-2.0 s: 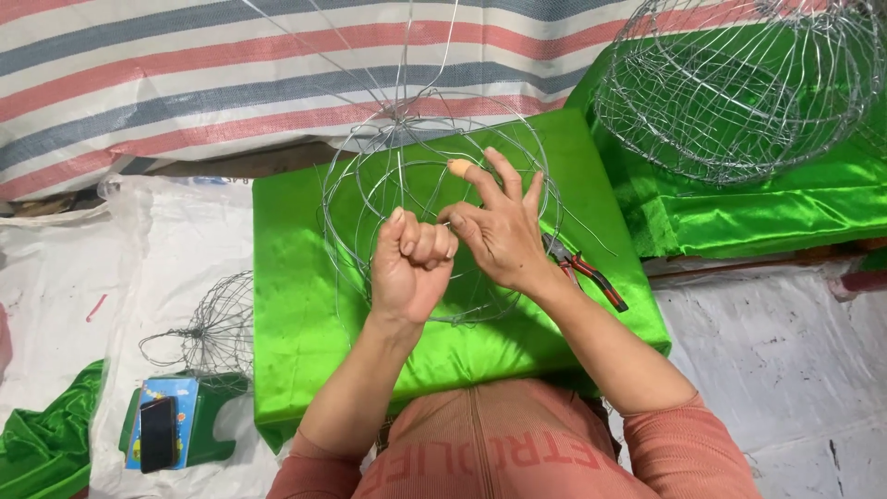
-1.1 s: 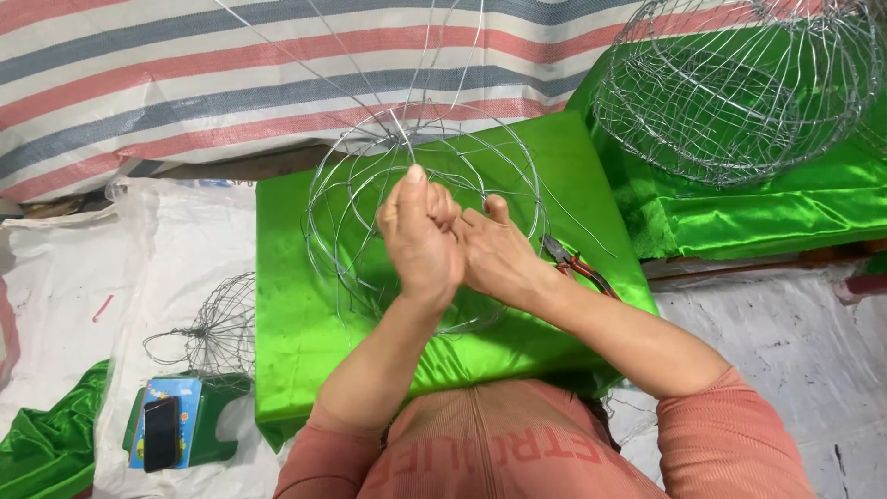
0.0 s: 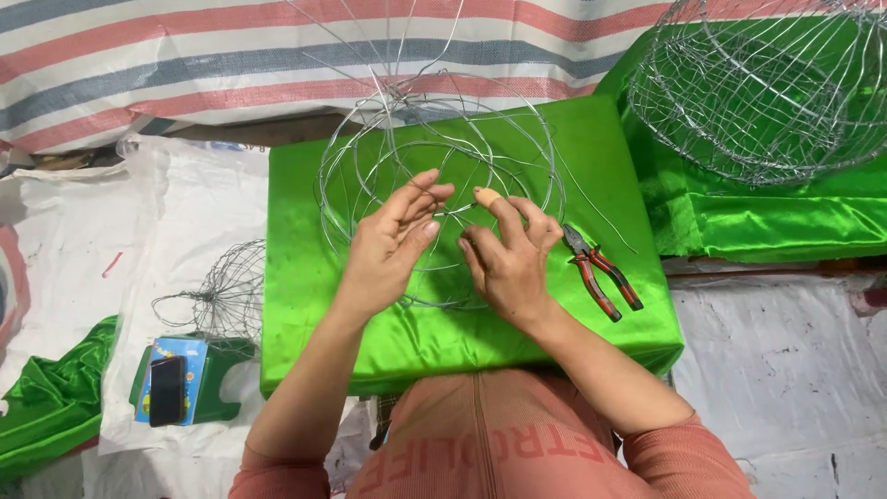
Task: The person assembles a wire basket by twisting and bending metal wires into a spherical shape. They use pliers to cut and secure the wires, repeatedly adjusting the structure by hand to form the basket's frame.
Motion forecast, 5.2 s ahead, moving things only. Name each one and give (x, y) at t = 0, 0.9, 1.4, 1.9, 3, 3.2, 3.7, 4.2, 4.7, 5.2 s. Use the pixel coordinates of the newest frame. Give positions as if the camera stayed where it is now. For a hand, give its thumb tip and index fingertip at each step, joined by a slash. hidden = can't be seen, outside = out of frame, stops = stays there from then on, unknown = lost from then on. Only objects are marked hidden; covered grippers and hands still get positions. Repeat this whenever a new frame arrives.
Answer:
unfinished wire basket frame: (442, 194) (452, 178) (459, 179) (459, 178) (450, 187) stops
left hand: (441, 229)/(439, 170) (464, 191)/(463, 125) (479, 196)/(457, 197) (476, 194)/(448, 207) (443, 251)/(441, 236) (489, 261)/(476, 242) (497, 255)/(476, 258) (484, 256)/(469, 249) (438, 217)/(431, 204) (455, 199)/(452, 205)
right hand: (455, 239)/(470, 233) (483, 200)/(503, 207) (485, 193)/(495, 202) (467, 211)/(481, 207) (494, 248)/(468, 197) (489, 254)/(464, 210) (484, 244)/(474, 194) (447, 191)/(455, 195) (530, 181)/(521, 172) (494, 199)/(493, 176)

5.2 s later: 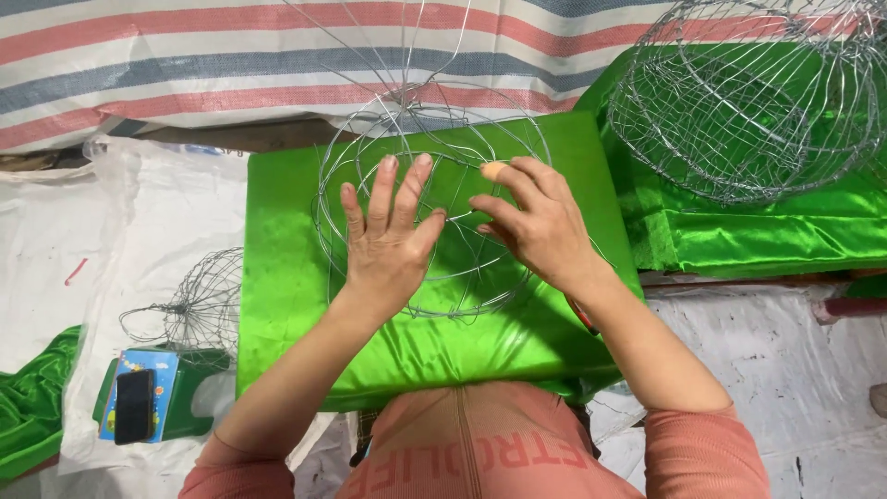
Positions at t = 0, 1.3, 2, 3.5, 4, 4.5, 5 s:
red and black pliers: (583, 313) (583, 313) (583, 313) (567, 278) (594, 293) (438, 310) (438, 296)
left hand: (439, 215)/(437, 221) (472, 199)/(481, 153) (478, 149)/(500, 157) (462, 262)/(459, 236) (398, 201)/(402, 166) (425, 205)/(430, 148) (426, 197)/(442, 189)
right hand: (479, 216)/(478, 193) (483, 224)/(485, 200) (476, 240)/(478, 246) (578, 303)/(591, 292) (601, 302)/(596, 304) (476, 365)/(433, 313) (473, 361)/(427, 292)

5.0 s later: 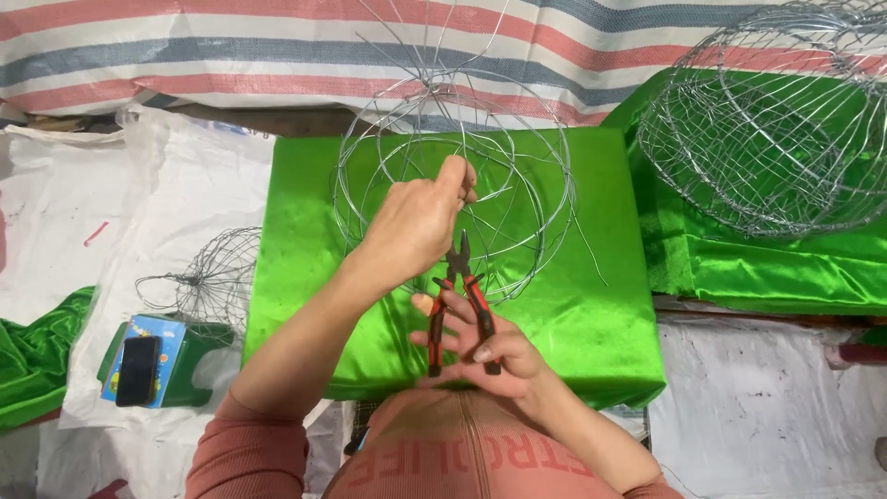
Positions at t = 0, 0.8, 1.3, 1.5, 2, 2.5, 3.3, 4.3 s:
red and black pliers: (460, 298) (453, 275) (444, 283) (449, 283) (451, 265) (446, 259) (449, 250) (456, 257)
left hand: (453, 197)/(470, 190) (463, 184)/(468, 185) (447, 198)/(456, 183) (430, 262)/(428, 229) (439, 264)/(445, 239) (429, 262)/(431, 235) (436, 255)/(435, 224) (451, 204)/(478, 174)
right hand: (481, 366)/(442, 292) (467, 343)/(450, 279) (456, 351)/(442, 293) (460, 356)/(443, 293) (446, 341)/(439, 282) (432, 335)/(425, 291) (429, 324)/(429, 283) (459, 321)/(464, 285)

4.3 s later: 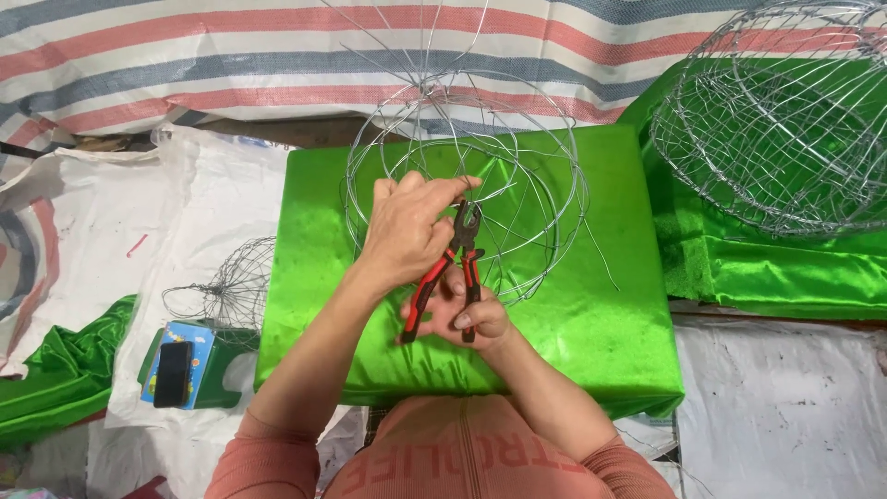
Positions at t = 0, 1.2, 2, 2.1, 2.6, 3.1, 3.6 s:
unfinished wire basket frame: (464, 189) (464, 193) (458, 195) (457, 195) (441, 190) (452, 184) (447, 185)
red and black pliers: (452, 268) (450, 298) (627, 270) (624, 207) (480, 81) (619, 208) (622, 279)
left hand: (445, 215)/(472, 183) (470, 196)/(483, 193) (498, 167)/(513, 155) (500, 169)/(512, 161) (475, 179)/(497, 168) (469, 242)/(463, 215) (465, 214)/(452, 189)
right hand: (460, 330)/(463, 295) (458, 362)/(428, 316) (593, 296)/(584, 254) (580, 246)/(579, 201) (477, 145)/(468, 115) (609, 241)/(605, 224) (608, 307)/(626, 290)

